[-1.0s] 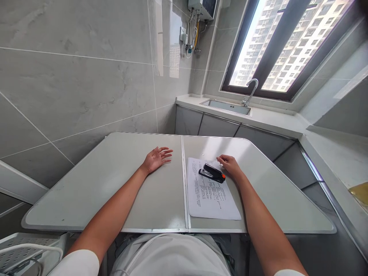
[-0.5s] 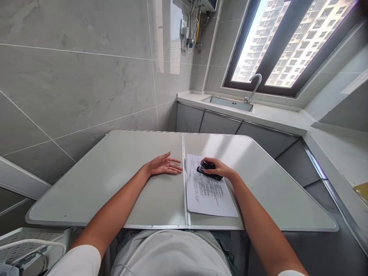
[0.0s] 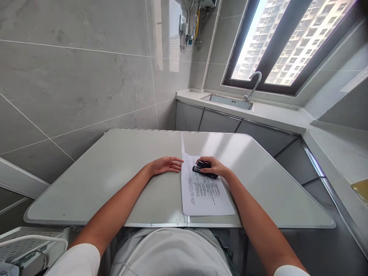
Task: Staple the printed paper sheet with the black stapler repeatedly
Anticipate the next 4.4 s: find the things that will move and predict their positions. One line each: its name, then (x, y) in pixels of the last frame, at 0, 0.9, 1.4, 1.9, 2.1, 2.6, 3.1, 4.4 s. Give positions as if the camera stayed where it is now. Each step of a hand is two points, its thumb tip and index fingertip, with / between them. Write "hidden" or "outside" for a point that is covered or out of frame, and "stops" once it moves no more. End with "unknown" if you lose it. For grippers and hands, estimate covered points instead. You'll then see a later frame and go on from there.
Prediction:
black stapler with orange button: (205, 169) (188, 169) (161, 169) stops
printed white paper sheet: (205, 186) (185, 184) (154, 185) (151, 182) stops
small metal staple strip: hidden hidden hidden hidden hidden (200, 150) (161, 149) (158, 147)
left hand: (177, 159)/(184, 162) (169, 168)/(171, 163) (142, 167)/(148, 157) (138, 155)/(139, 152) (137, 150)/(138, 146) (140, 149)/(138, 144) unknown
right hand: (200, 170)/(197, 165) (190, 174)/(196, 172) (161, 174)/(165, 172) (183, 151)/(182, 151) (202, 148)/(204, 148) (200, 149)/(199, 150) (163, 148)/(162, 148) (205, 153)/(205, 158)

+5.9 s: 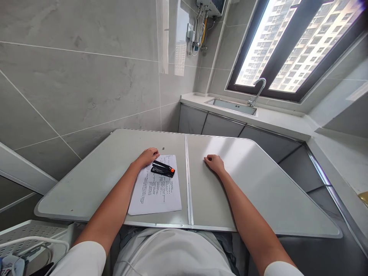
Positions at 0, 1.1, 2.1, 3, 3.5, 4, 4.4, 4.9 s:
black stapler with orange button: (163, 169) (162, 170) (169, 170) (171, 168) (175, 169) (185, 168) (188, 168) (187, 166)
printed white paper sheet: (157, 185) (155, 183) (164, 184) (162, 182) (171, 182) (182, 181) (186, 181) (188, 181)
left hand: (159, 155)/(158, 157) (160, 153)/(159, 156) (153, 150)/(156, 153) (153, 152)/(157, 154) (153, 152)/(157, 154) (154, 153)/(158, 155) (162, 154)/(166, 157) (180, 170)/(178, 165)
right hand: (206, 158)/(209, 163) (174, 169)/(179, 175) (182, 169)/(186, 174) (184, 169)/(188, 175) (189, 168)/(192, 173) (199, 168)/(203, 172) (201, 166)/(206, 169) (186, 170)/(188, 167)

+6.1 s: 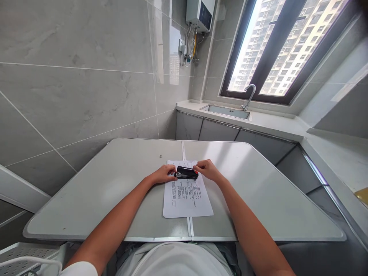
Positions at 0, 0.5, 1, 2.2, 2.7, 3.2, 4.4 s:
black stapler with orange button: (186, 173) (187, 173) (187, 173) (187, 173) (187, 173) (186, 171) (187, 165)
left hand: (178, 180)/(175, 175) (178, 180)/(175, 175) (178, 180)/(175, 175) (178, 180)/(175, 175) (178, 180)/(175, 175) (177, 176)/(174, 174) (172, 160)/(175, 162)
right hand: (195, 167)/(204, 173) (199, 169)/(209, 172) (199, 170)/(210, 172) (198, 171)/(210, 172) (198, 169)/(209, 171) (186, 174)/(186, 171) (192, 168)/(184, 165)

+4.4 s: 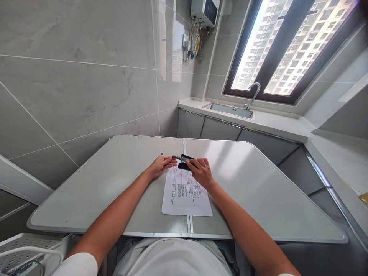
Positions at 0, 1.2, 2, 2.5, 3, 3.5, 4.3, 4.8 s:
black stapler with orange button: (187, 163) (187, 164) (187, 169) (186, 176) stops
small metal staple strip: hidden hidden hidden hidden (176, 163) (175, 163) (199, 162) (209, 161)
left hand: (173, 157)/(175, 160) (173, 161)/(175, 161) (167, 152)/(170, 156) (171, 155)/(173, 161) (173, 162)/(177, 166) (174, 164)/(179, 168) (168, 156)/(168, 161) (163, 160)/(165, 158)
right hand: (193, 166)/(184, 163) (191, 167)/(182, 166) (188, 172)/(186, 169) (186, 179)/(185, 175) (182, 174)/(179, 169) (181, 175)/(173, 169) (210, 158)/(207, 154) (207, 161)/(205, 158)

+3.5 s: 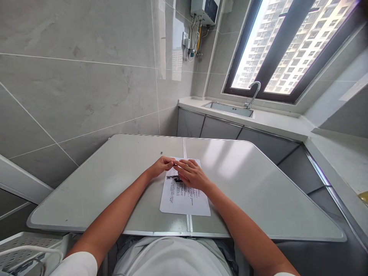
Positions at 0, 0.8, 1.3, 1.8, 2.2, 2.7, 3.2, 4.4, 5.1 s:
black stapler with orange button: (185, 176) (185, 176) (185, 176) (185, 176) (185, 176) (185, 176) (185, 176) (189, 168) (189, 167)
small metal staple strip: (175, 163) (199, 161) (209, 160) (208, 160) (208, 159) (209, 158) hidden (207, 155) (207, 155)
left hand: (174, 163)/(178, 167) (167, 155)/(168, 160) (163, 159)/(165, 157) (161, 159)/(166, 157) (161, 158)/(166, 158) (164, 154)/(166, 153) (167, 154)/(166, 153) (165, 151)/(166, 151) (173, 158)/(172, 153)
right hand: (181, 174)/(172, 168) (210, 157)/(207, 153) (206, 160)/(205, 157) (207, 160)/(206, 156) (207, 160)/(206, 155) (207, 158)/(205, 156) (200, 159)/(197, 159) (187, 171)/(187, 166) (187, 170)/(187, 166)

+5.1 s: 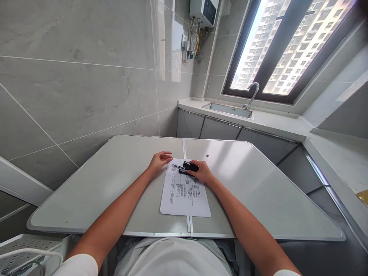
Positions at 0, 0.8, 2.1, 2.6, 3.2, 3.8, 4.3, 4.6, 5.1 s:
left hand: (173, 159)/(172, 154) (178, 169)/(179, 163) (177, 168)/(177, 162) (177, 168)/(177, 162) (176, 167)/(176, 161) (176, 167)/(176, 161) (180, 173)/(180, 167) stops

